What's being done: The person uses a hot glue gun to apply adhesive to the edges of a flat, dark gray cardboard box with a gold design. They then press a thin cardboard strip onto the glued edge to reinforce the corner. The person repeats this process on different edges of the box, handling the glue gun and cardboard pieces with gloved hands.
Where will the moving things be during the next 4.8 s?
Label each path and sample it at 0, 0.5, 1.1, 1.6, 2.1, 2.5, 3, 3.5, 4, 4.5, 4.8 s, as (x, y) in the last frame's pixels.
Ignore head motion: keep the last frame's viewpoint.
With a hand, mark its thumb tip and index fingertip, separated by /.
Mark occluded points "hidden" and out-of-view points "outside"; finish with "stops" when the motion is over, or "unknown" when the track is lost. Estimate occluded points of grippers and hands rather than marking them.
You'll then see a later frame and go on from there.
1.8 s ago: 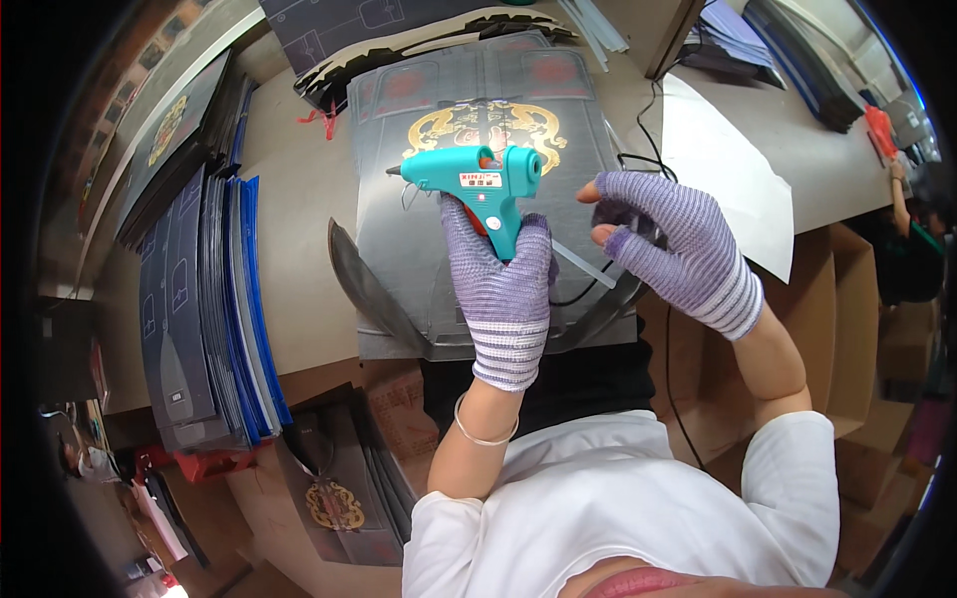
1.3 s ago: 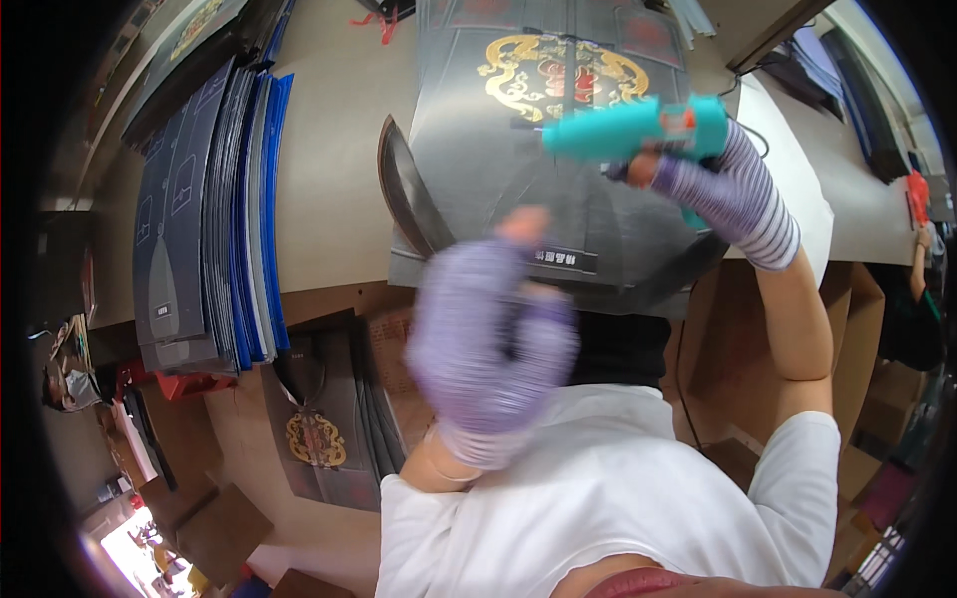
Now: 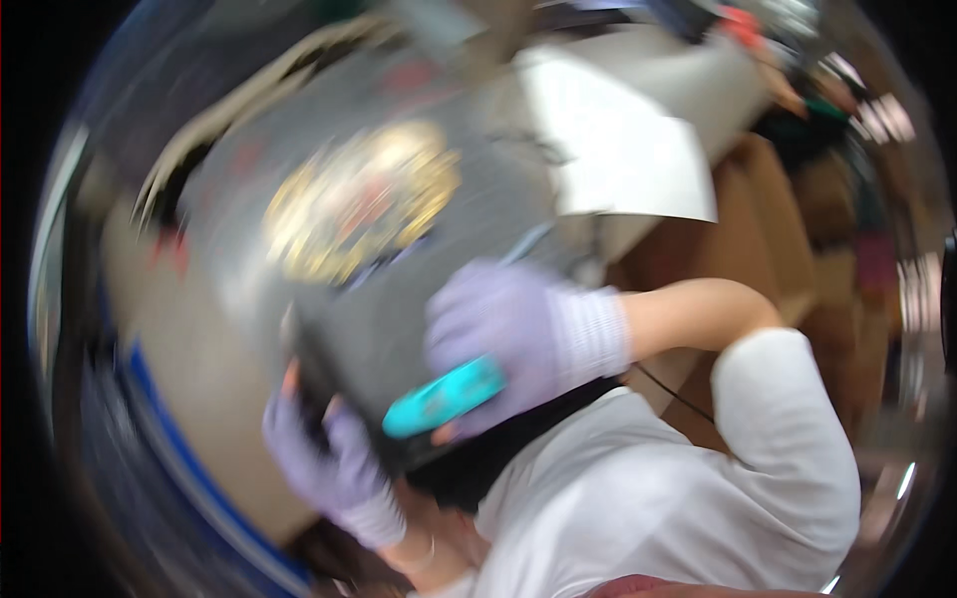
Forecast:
teal hot glue gun: (446, 396) (414, 347) (418, 342) (430, 346) (453, 360) (473, 355) (455, 368) (464, 356) (469, 324) (454, 368) (443, 281)
dark gray cardboard box with gold design: (396, 254) (389, 246) (391, 243) (371, 258) (384, 263) (384, 263) (384, 263) (384, 263) (384, 263) (387, 291) (394, 273)
right hand: (461, 429)/(470, 374) (425, 382)/(455, 333) (433, 376)/(453, 323) (442, 380)/(459, 328) (468, 402)/(479, 342) (484, 398)/(505, 344) (474, 400)/(490, 349) (478, 392)/(496, 342) (493, 372)/(493, 336) (465, 403)/(455, 347) (452, 340)/(461, 280)

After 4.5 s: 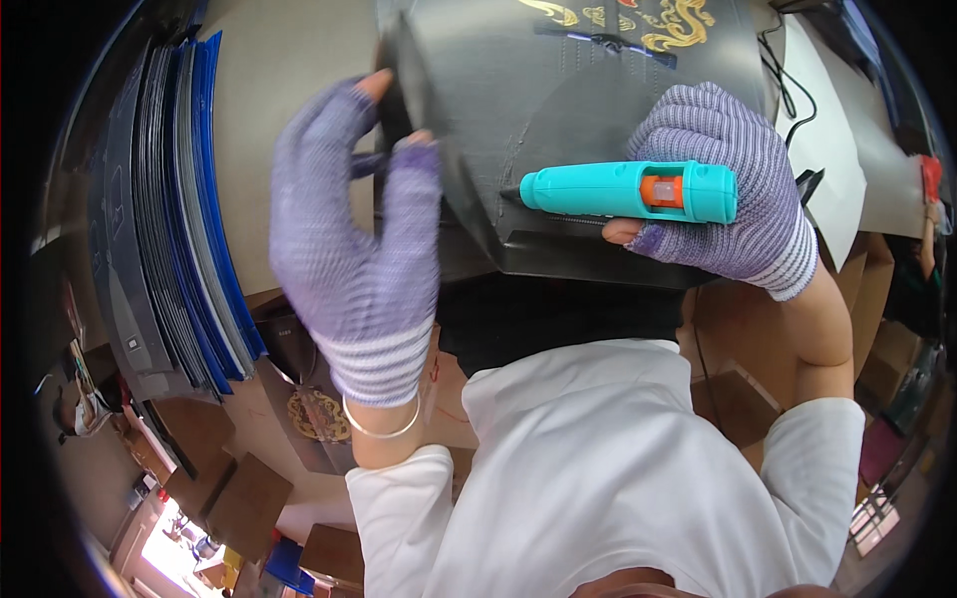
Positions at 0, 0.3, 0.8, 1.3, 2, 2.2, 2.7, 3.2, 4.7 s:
teal hot glue gun: (628, 193) (677, 106) (687, 104) (705, 95) (717, 47) (732, 60) (634, 72) (637, 60) (611, 79)
long translucent glue stick: hidden hidden hidden hidden hidden hidden outside outside (775, 430)
dark gray cardboard box with gold design: (598, 75) (595, 72) (601, 70) (601, 64) (593, 53) stops
left hand: (420, 136)/(384, 83) (459, 148)/(448, 90) (462, 163)/(449, 93) (462, 148)/(455, 87) (746, 180)/(676, 68) (787, 174)/(703, 64) (695, 140)/(661, 65) (697, 119)/(669, 76) (668, 157)/(642, 96)
right hand: (611, 239)/(646, 173) (646, 164)/(688, 120) (659, 158)/(690, 121) (691, 137)/(708, 96) (769, 123)/(717, 77) (779, 147)/(759, 76) outside outside (733, 297)/(768, 267)

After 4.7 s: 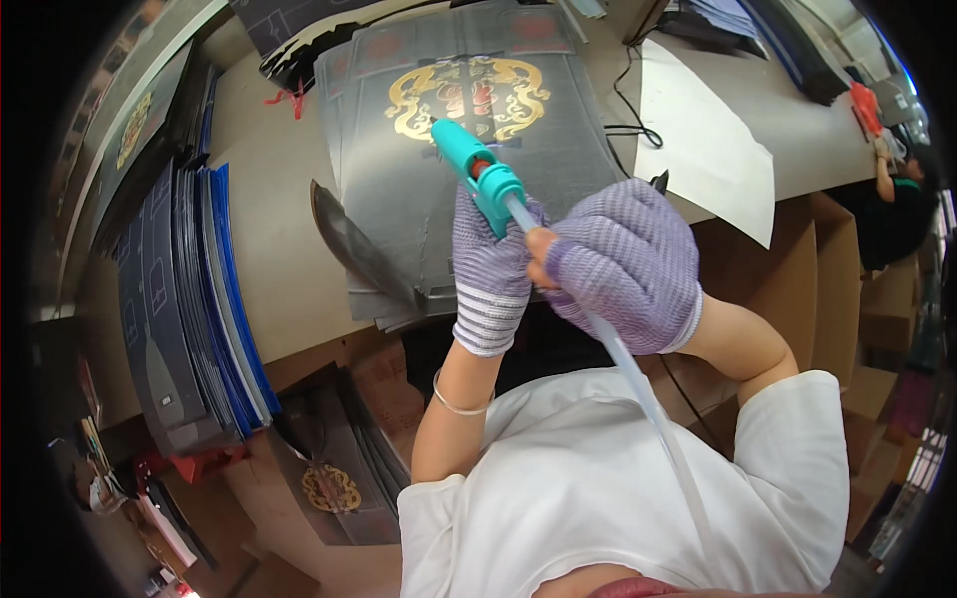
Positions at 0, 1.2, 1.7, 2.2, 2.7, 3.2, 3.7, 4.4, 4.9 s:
teal hot glue gun: (478, 172) (535, 147) (504, 211) (515, 211) (538, 184) (546, 173) (498, 174) (501, 166) (440, 169)
long translucent glue stick: (628, 366) (692, 287) (620, 297) (623, 281) (647, 274) (662, 256) (644, 298) (684, 158) (606, 102)
dark gray cardboard box with gold design: (476, 152) (476, 152) (484, 164) (492, 166) (489, 167) (491, 168) (480, 155) stops
left hand: (528, 212)/(507, 175) (567, 320)/(525, 239) (376, 250)/(326, 213) (392, 255)/(353, 202) (386, 254)/(351, 205) (387, 254)/(351, 204) (551, 220)/(504, 166) (545, 219)/(478, 164) (456, 186)/(461, 142)
right hand: (550, 281)/(537, 248) (522, 182)/(520, 160) (490, 233)/(510, 212) (502, 244)/(531, 212) (526, 209)/(555, 185) (522, 199)/(562, 182) (502, 212)/(503, 151) (818, 209)/(661, 120) (694, 186)/(648, 122)

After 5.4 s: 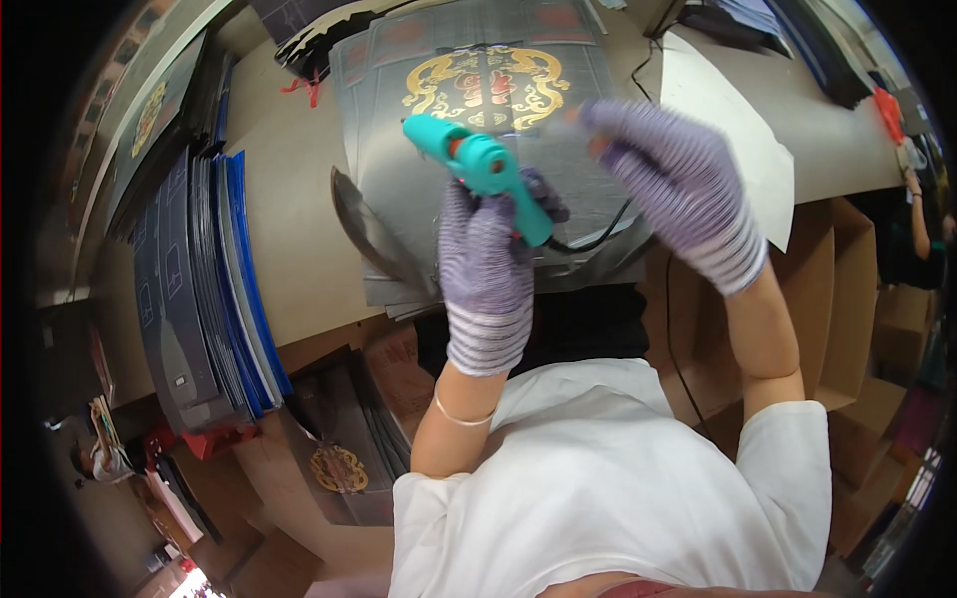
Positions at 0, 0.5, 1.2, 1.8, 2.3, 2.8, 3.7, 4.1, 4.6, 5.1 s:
teal hot glue gun: (478, 163) (429, 164) (467, 160) (521, 173) (523, 173) (542, 154) (537, 164) (553, 158) (557, 163) (557, 151)
long translucent glue stick: (613, 132) (633, 9) (659, 161) (709, 175) (691, 102) (702, 92) (666, 86) (709, 97) (689, 95) (676, 81)
left hand: (494, 188)/(489, 145) (469, 182)/(459, 169) (521, 195)/(481, 173) (587, 217)/(510, 182) (575, 196)/(560, 182) (588, 177)/(582, 173) (585, 187)/(569, 167) (601, 187)/(570, 166) (602, 195)/(593, 185) (606, 179)/(594, 164)
right hand: (605, 147)/(587, 118) (630, 16)/(631, 11) (574, 171)/(568, 136) (610, 176)/(587, 153) (592, 141)/(559, 120) (607, 129)/(582, 106) (584, 140)/(551, 116) (621, 133)/(589, 110) (606, 149)/(579, 127) (601, 130)/(580, 105)

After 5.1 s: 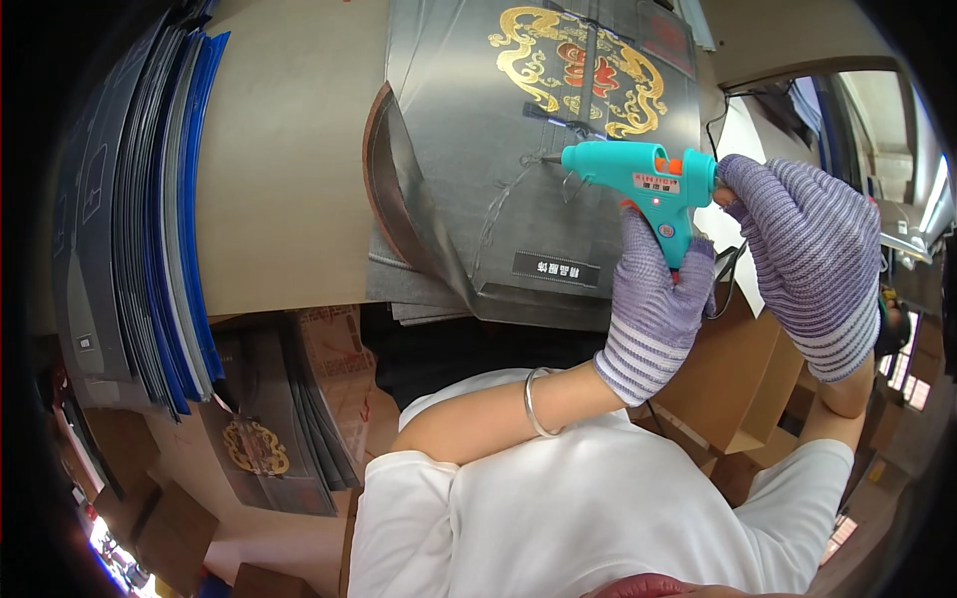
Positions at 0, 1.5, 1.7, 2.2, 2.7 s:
right hand: (734, 201)/(732, 170) (734, 203)/(732, 172) (736, 202)/(736, 168) (751, 196)/(751, 142) (756, 207)/(764, 176)

